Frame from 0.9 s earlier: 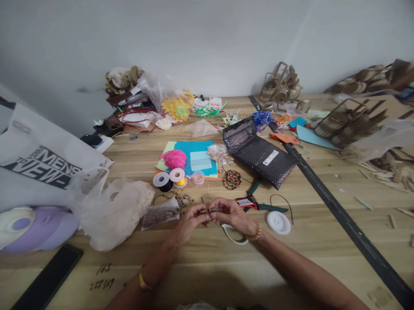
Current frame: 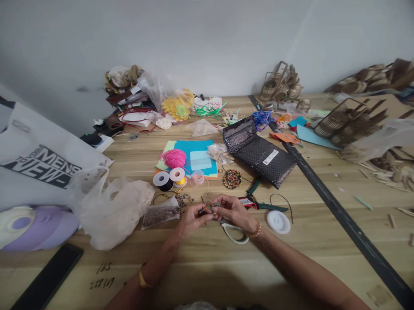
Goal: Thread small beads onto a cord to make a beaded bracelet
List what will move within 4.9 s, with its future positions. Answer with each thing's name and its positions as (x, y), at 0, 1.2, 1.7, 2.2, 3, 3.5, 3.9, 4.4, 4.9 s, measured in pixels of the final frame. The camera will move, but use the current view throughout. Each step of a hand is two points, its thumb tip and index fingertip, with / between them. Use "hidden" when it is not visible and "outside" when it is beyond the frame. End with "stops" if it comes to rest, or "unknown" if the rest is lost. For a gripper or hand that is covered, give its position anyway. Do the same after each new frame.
multicolored beaded bracelet coil: (232, 179) (232, 179) (232, 179) (232, 179) (232, 179) (229, 181) (231, 173) (234, 167) (211, 196)
left hand: (214, 218)/(211, 218) (206, 206)/(208, 210) (200, 202)/(203, 204) (207, 208)/(208, 209) (206, 206)/(206, 209) (208, 206)/(208, 209) (210, 205)/(209, 208) (210, 201)/(212, 201) (206, 196)/(206, 192)
right hand: (212, 210)/(213, 208) (214, 209)/(214, 204) (214, 208)/(216, 207) (226, 184)/(229, 188) (236, 180)/(234, 178) (231, 190)/(232, 185) (239, 178)/(237, 176) (242, 158)/(238, 163) (217, 191)/(212, 189)

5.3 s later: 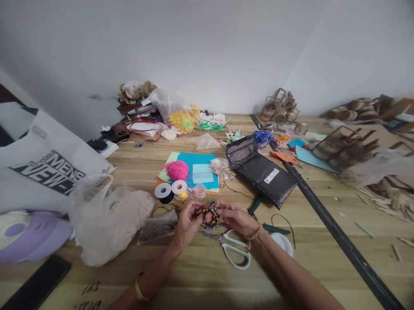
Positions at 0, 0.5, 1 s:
left hand: (207, 215)/(202, 207) (202, 211)/(200, 209) (200, 209)/(197, 208)
right hand: (216, 212)/(213, 212) (216, 221)/(211, 213) (217, 219)/(211, 210)

